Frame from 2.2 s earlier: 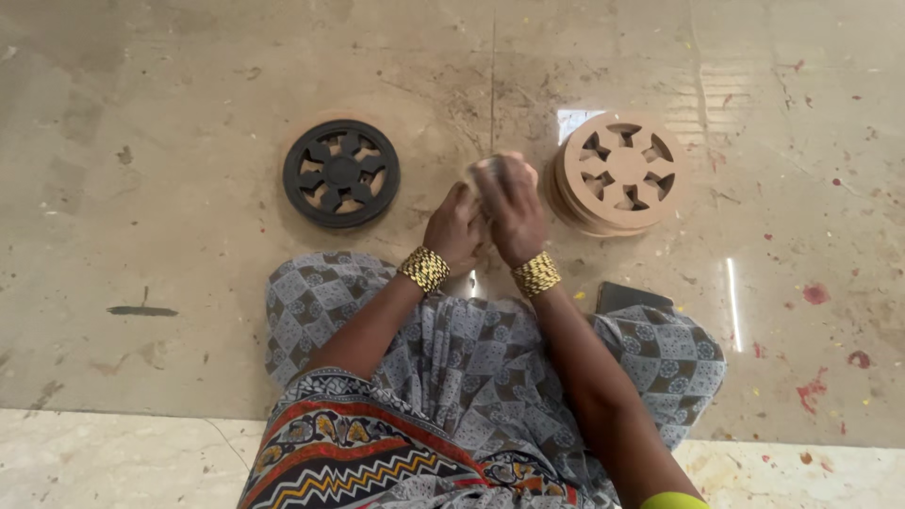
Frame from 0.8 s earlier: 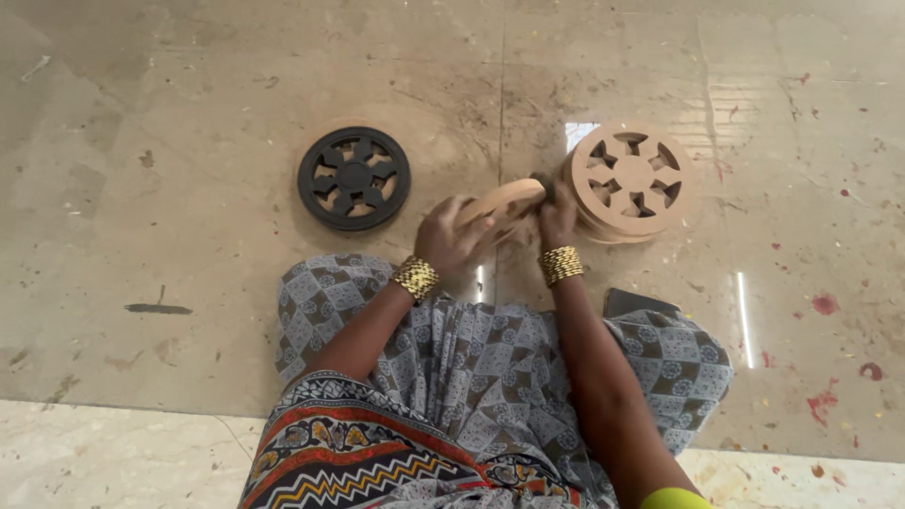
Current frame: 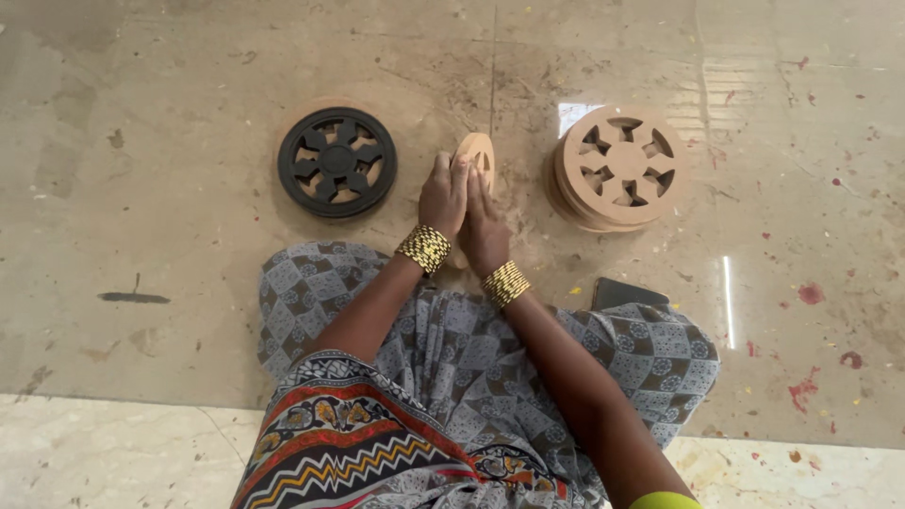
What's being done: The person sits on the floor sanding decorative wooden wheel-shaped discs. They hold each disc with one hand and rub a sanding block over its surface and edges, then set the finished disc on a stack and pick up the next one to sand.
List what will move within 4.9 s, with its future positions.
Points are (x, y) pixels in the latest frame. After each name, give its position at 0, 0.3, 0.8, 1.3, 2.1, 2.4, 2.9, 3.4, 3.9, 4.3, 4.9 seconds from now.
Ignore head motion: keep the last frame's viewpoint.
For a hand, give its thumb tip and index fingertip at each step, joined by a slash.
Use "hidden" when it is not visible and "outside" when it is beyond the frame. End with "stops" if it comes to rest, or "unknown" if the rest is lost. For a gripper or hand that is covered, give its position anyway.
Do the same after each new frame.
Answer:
tan wooden wheel disc: (468, 192) (528, 201) (615, 111) (651, 138) (605, 187) (601, 183) (502, 135) (476, 116) (451, 147) (425, 118) (439, 119)
dark sandpaper piece: (531, 174) (535, 191) (608, 153) (683, 114) (650, 175) (626, 173) (553, 85) (502, 87) (503, 130) (459, 73) (486, 132)
left hand: (466, 151)/(460, 155) (529, 159)/(522, 162) (624, 78)/(607, 84) (651, 93)/(635, 104) (616, 139)/(602, 142) (609, 134)/(596, 133) (497, 82)/(494, 99) (469, 77)/(470, 86) (449, 151)/(440, 137) (428, 119)/(411, 93) (429, 120)/(411, 102)
right hand: (467, 220)/(470, 173) (541, 207)/(549, 171) (622, 113)/(639, 82) (689, 118)/(683, 114) (654, 167)/(649, 145) (640, 154)/(620, 140) (570, 89)/(567, 61) (502, 102)/(508, 64) (501, 130)/(496, 106) (466, 81)/(449, 58) (489, 123)/(478, 100)

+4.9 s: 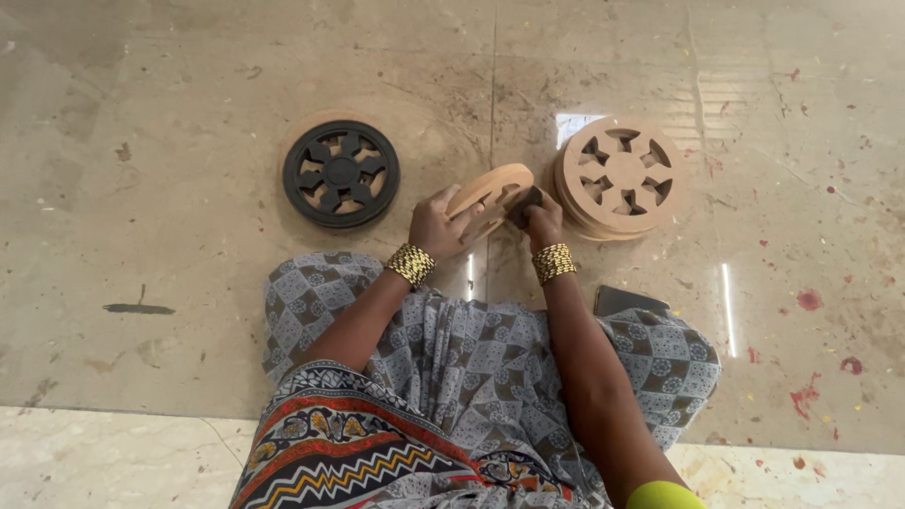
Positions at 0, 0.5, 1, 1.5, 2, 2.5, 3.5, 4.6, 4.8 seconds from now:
tan wooden wheel disc: (489, 205) (508, 180) (548, 165) (542, 158) (537, 132) (500, 137) (486, 183) (585, 162) (612, 159)
dark sandpaper piece: (525, 206) (515, 145) (588, 143) (570, 120) (580, 101) (533, 151) (493, 141) (615, 122) (642, 152)
left hand: (482, 208)/(464, 188) (509, 182)/(492, 163) (535, 175)/(519, 160) (543, 155)/(521, 136) (536, 136)/(519, 118) (502, 131)/(486, 124) (481, 154)/(481, 163) (599, 157)/(575, 143) (620, 153)/(592, 145)
right hand: (528, 199)/(518, 178) (525, 165)/(507, 140) (595, 156)/(583, 131) (581, 135)/(572, 109) (583, 112)/(567, 84) (539, 141)/(534, 116) (494, 164)/(487, 141) (632, 141)/(614, 119) (651, 150)/(649, 122)

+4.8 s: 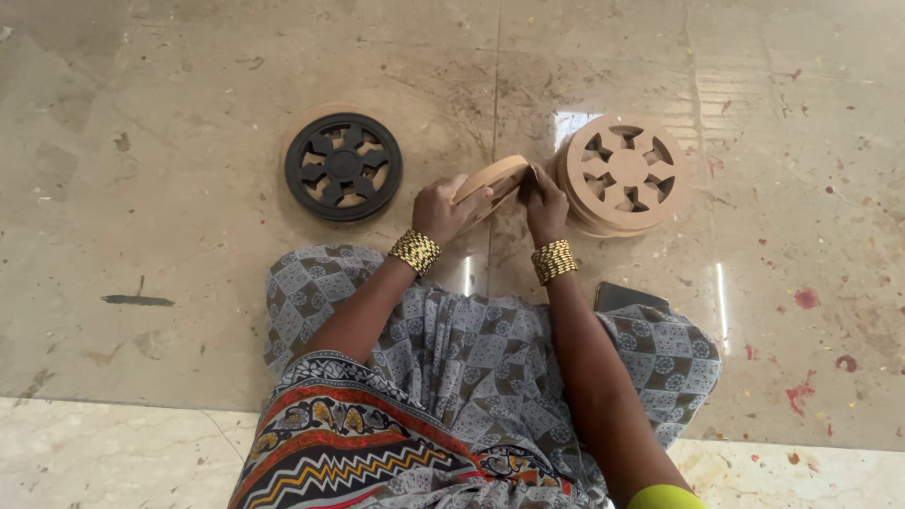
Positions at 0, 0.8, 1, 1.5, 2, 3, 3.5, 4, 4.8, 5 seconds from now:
tan wooden wheel disc: (488, 192) (519, 185) (533, 199) (537, 218) (539, 227) (521, 234) (537, 235) (545, 254) (495, 230) (508, 222)
dark sandpaper piece: (529, 182) (523, 203) (530, 203) (549, 202) (553, 220) (562, 212) (557, 204) (579, 222) (525, 242) (516, 232)
left hand: (491, 188)/(472, 177) (518, 152)/(517, 148) (536, 164)/(536, 162) (540, 188)/(536, 193) (538, 212)/(534, 203) (516, 246)/(505, 229) (545, 234)/(529, 215) (544, 262)/(532, 245) (520, 203)/(473, 166) (505, 195)/(474, 176)
right hand: (538, 181)/(534, 154) (519, 203)/(516, 183) (540, 200)/(552, 168) (551, 211)/(558, 185) (551, 215)/(551, 197) (563, 215)/(559, 190) (576, 216)/(555, 194) (581, 233)/(578, 207) (526, 245)/(524, 226) (519, 240)/(519, 227)

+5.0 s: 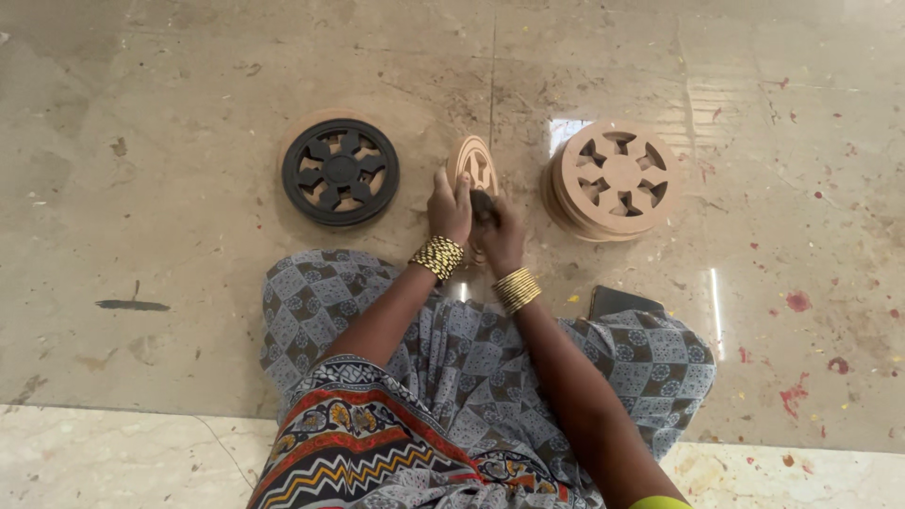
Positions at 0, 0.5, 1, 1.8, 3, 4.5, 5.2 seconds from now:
tan wooden wheel disc: (472, 192) (494, 201) (492, 203) (473, 192) (495, 201) (466, 203) (464, 218)
dark sandpaper piece: (482, 205) (494, 189) (507, 169) (478, 223) (489, 194) (480, 206) (479, 226)
left hand: (468, 164)/(440, 149) (493, 169)/(493, 152) (491, 177)/(492, 165) (472, 141)/(461, 127) (477, 153)/(481, 143) (461, 154)/(458, 146) (462, 175)/(460, 161)
right hand: (485, 212)/(485, 200) (495, 200)/(507, 169) (499, 194)/(517, 167) (465, 237)/(474, 205) (486, 217)/(495, 178) (486, 219)/(488, 200) (481, 230)/(478, 208)

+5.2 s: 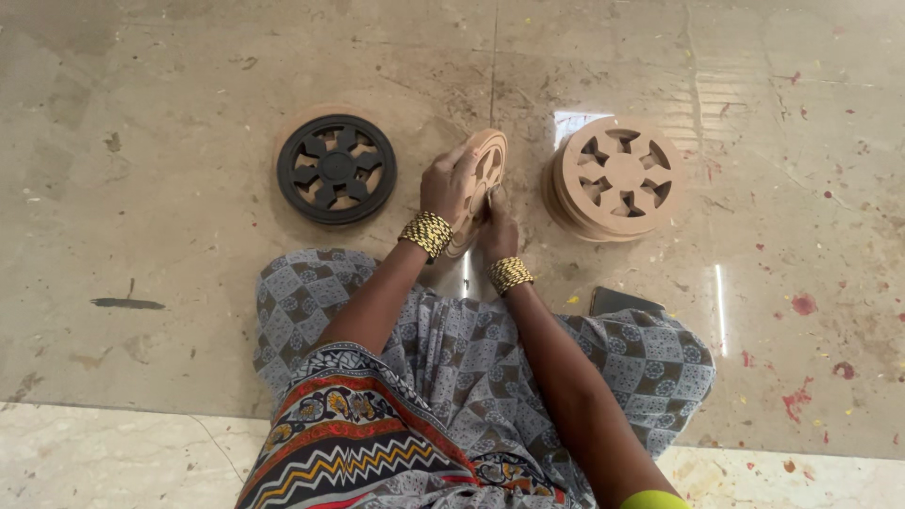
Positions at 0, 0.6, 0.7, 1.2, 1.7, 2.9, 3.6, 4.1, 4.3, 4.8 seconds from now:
tan wooden wheel disc: (475, 191) (470, 195) (471, 193) (471, 192) (466, 192) (464, 179) (487, 182) (491, 184) (502, 178) (488, 196)
dark sandpaper piece: (488, 204) (491, 187) (492, 185) (495, 169) (470, 174) (452, 199) (500, 153) (492, 156) (537, 147) (508, 154)
left hand: (474, 148)/(472, 136) (469, 154)/(468, 145) (471, 155)/(470, 146) (471, 161)/(471, 155) (459, 150)/(458, 152) (444, 131)/(450, 137) (486, 165)/(484, 145) (491, 181)/(482, 160) (494, 182)/(486, 164) (499, 178)/(488, 155)
right hand: (490, 207)/(487, 186) (470, 207)/(479, 176) (480, 196)/(492, 166) (496, 181)/(508, 146) (461, 206)/(459, 175) (438, 227)/(440, 206) (499, 181)/(491, 146) (492, 169)/(478, 143) (534, 156)/(531, 132) (516, 160)/(505, 133)

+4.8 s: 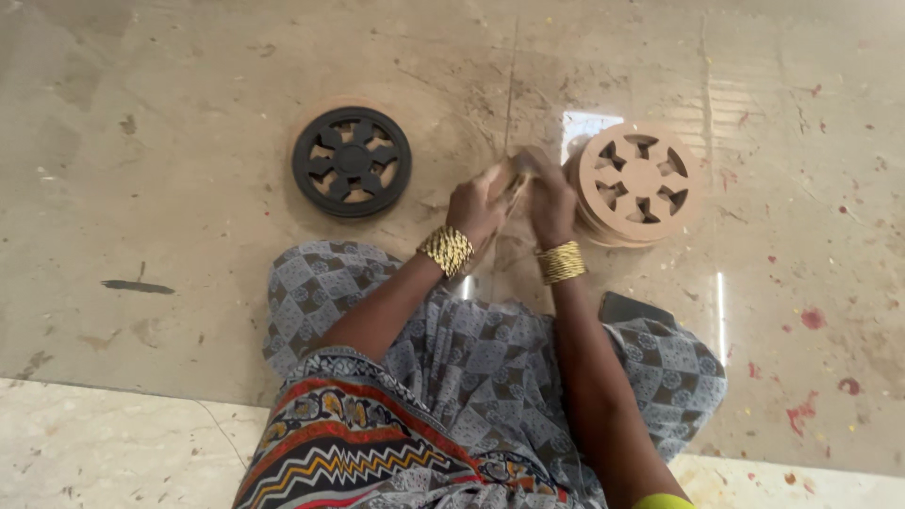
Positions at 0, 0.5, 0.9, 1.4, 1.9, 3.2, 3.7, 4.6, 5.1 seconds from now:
tan wooden wheel disc: (499, 205) (491, 203) (485, 203) (476, 200) (491, 194) (481, 155) (503, 145) (451, 146) (377, 120)
dark sandpaper piece: (522, 165) (527, 195) (489, 170) (521, 191) (510, 173) (482, 169) (541, 122) (509, 168) (428, 135)
left hand: (511, 189)/(502, 164) (493, 198)/(490, 166) (489, 191)/(478, 179) (483, 181)/(459, 159) (502, 152)/(494, 147) (441, 95)/(457, 103) (511, 129)/(496, 100) (408, 105)/(411, 121) (335, 102)/(331, 99)
right hand: (530, 171)/(521, 144) (524, 185)/(516, 172) (506, 175)/(498, 148) (522, 182)/(516, 164) (501, 184)/(515, 153) (481, 194)/(477, 164) (540, 130)/(537, 114) (517, 163)/(515, 157) (430, 121)/(428, 119)

